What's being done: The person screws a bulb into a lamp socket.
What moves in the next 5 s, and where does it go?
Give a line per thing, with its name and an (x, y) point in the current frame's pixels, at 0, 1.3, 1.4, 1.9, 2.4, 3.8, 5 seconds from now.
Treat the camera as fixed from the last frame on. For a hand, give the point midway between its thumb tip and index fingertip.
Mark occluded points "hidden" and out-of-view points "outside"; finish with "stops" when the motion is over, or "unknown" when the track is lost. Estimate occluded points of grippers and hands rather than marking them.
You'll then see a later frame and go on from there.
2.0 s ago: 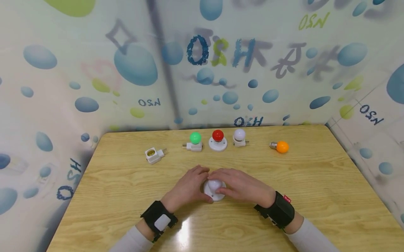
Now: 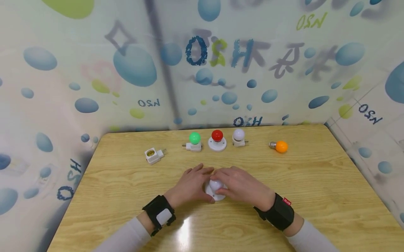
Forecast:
white light bulb: (215, 185) (216, 185) (216, 185) (216, 185) (217, 185) (218, 184) (264, 133)
round white lamp socket: (216, 192) (216, 192) (216, 192) (216, 192) (217, 193) (217, 191) (259, 142)
right hand: (211, 187) (211, 188) (210, 188) (211, 187) (213, 187) (213, 185) (260, 134)

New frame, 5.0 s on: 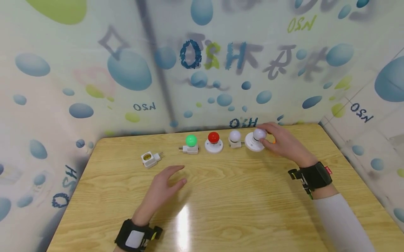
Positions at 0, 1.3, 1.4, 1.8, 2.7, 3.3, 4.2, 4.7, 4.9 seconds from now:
white plug-in lamp socket: (150, 160) (150, 160) (150, 160) (150, 160) (150, 159) (151, 160) (191, 169) (209, 179) (209, 181)
left hand: (181, 174) (175, 174) (174, 174) (158, 166) (143, 156) (146, 160) (186, 171) (204, 180) (204, 182)
right hand: (255, 135) (254, 133) (254, 133) (258, 135) (272, 148) (275, 151) (273, 154) stops

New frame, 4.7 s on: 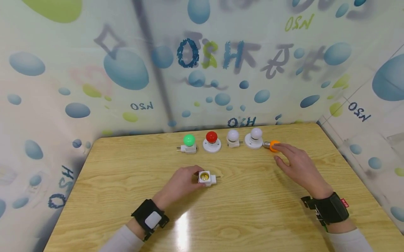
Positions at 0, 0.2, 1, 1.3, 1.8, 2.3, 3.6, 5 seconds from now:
orange light bulb: (274, 146) (274, 146) (274, 145) (274, 146) (275, 146) (277, 146) (261, 148) (206, 171)
right hand: (271, 154) (270, 154) (269, 145) (269, 143) (269, 143) (271, 145) (256, 150) (204, 173)

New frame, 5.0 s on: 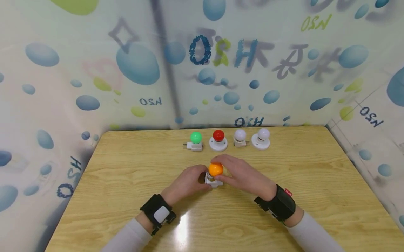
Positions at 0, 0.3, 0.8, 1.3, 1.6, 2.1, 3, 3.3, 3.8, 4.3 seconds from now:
right hand: (211, 172) (209, 174) (208, 176) (206, 179) (206, 179) (209, 175) (207, 177) (207, 174) (207, 177) (207, 174)

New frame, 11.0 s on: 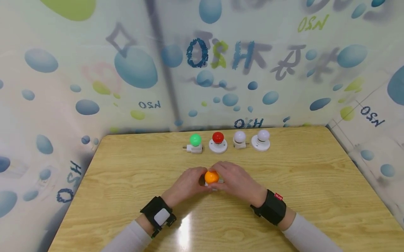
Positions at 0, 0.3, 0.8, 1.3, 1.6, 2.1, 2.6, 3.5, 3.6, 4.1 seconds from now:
white plug-in lamp socket: (212, 184) (212, 186) (212, 186) (212, 186) (211, 187) (212, 187) (213, 186) (212, 186) (213, 185) (248, 163)
orange light bulb: (211, 177) (211, 179) (211, 179) (211, 179) (211, 179) (211, 179) (212, 179) (212, 179) (212, 178) (255, 155)
left hand: (208, 184) (210, 182) (209, 184) (209, 183) (208, 183) (209, 185) (209, 184) (210, 184) (210, 184) (191, 173)
right hand: (206, 181) (206, 180) (205, 182) (204, 182) (205, 180) (205, 182) (204, 181) (206, 182) (206, 180) (249, 155)

